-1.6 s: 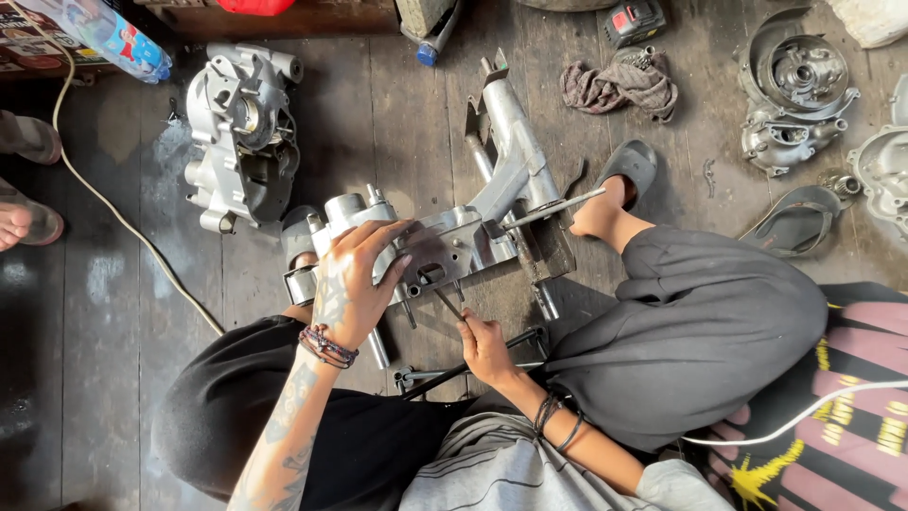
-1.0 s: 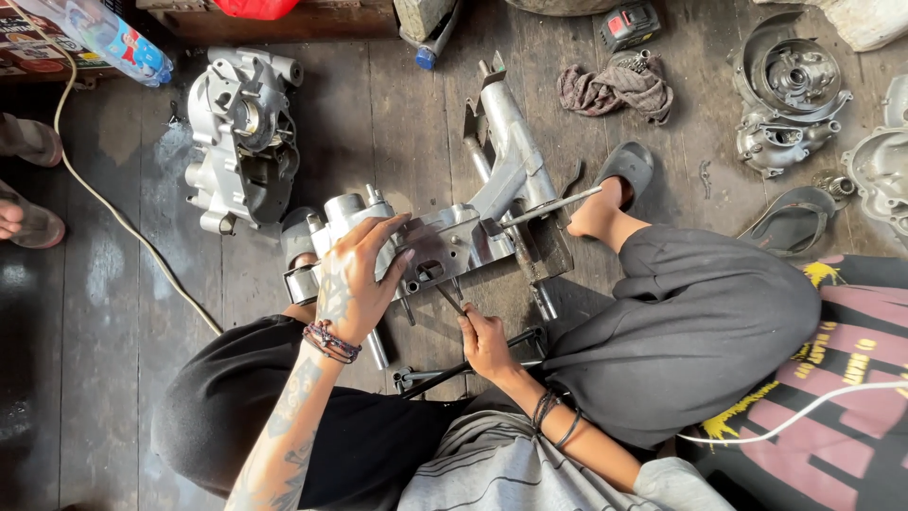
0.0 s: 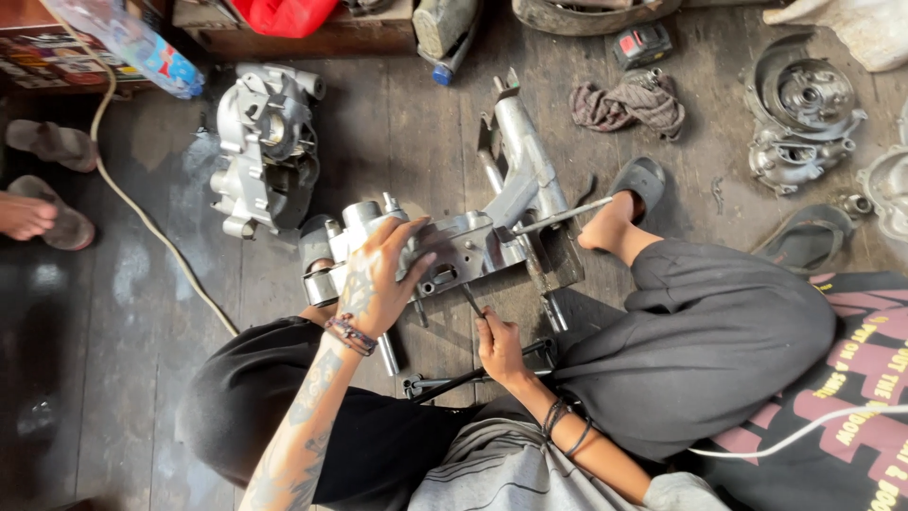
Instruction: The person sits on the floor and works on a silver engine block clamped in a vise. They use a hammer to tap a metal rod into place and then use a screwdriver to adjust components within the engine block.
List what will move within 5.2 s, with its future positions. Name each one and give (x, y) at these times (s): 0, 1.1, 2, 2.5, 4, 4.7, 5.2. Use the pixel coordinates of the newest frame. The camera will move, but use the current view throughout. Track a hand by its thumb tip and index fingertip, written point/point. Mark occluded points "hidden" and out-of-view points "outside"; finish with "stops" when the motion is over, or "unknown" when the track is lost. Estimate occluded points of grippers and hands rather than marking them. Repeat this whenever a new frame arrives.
long screwdriver with reddish-brown handle: (480, 315) (478, 319) (476, 316) (457, 325) (503, 327) (513, 338) (580, 315)
left hand: (432, 254)/(429, 220) (432, 246)/(434, 215) (428, 248)/(430, 213) (426, 249)/(428, 216) (422, 254)/(411, 221) stops
right hand: (480, 318)/(475, 328) (477, 326)/(473, 348) (473, 319)/(466, 335) (461, 314)/(450, 338) (512, 338)/(496, 330) (521, 342)/(508, 336) (558, 303)/(545, 300)

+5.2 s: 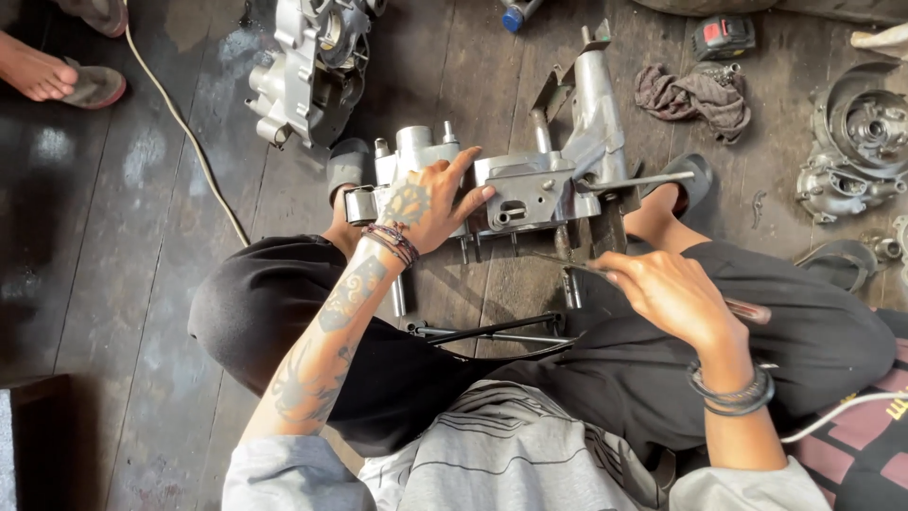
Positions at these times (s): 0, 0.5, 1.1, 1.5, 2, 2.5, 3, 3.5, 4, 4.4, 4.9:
long screwdriver with reddish-brown handle: (638, 282) (583, 303) (582, 327) (579, 319) (591, 331) (591, 331) (582, 322) (570, 310) (562, 305) (567, 310) (573, 312)
right hand: (619, 266)/(602, 261) (569, 310)/(550, 294) (586, 320)/(576, 293) (582, 315)/(569, 293) (590, 324)/(578, 297) (589, 322)/(578, 303) (582, 309)/(576, 293) (571, 303)/(562, 289) (561, 299)/(556, 289) (565, 300)/(560, 293) (569, 302)/(565, 296)

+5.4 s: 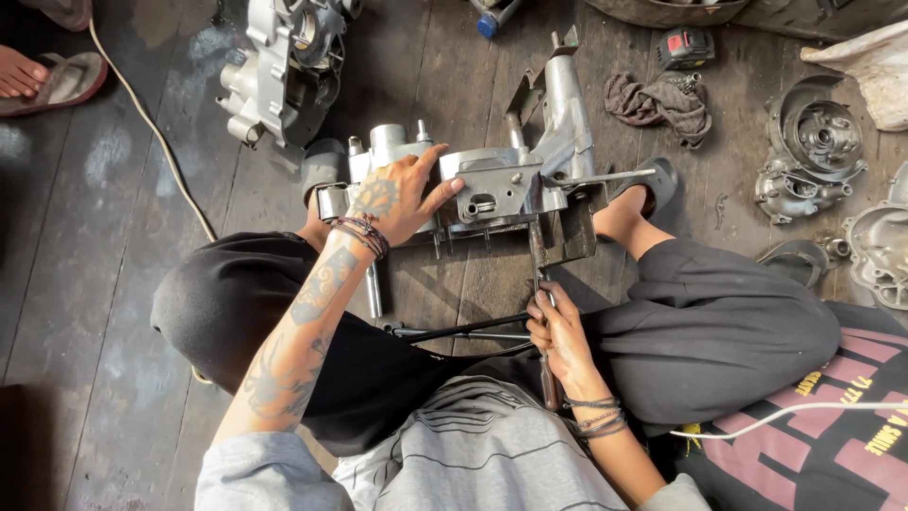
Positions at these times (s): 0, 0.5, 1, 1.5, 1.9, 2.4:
long screwdriver with reddish-brown handle: (543, 309) (547, 310) (536, 314) (559, 303) (550, 366) (556, 324)
left hand: (460, 181)/(445, 148) (458, 181)/(446, 149) (456, 181)/(446, 147) (456, 183)/(443, 147) (455, 179)/(444, 146) (497, 415)/(480, 362)
right hand: (539, 295)/(536, 289) (540, 295)/(537, 290) (532, 293)/(529, 286) (560, 299)/(549, 275) (533, 334)/(521, 321) (546, 305)/(540, 288)

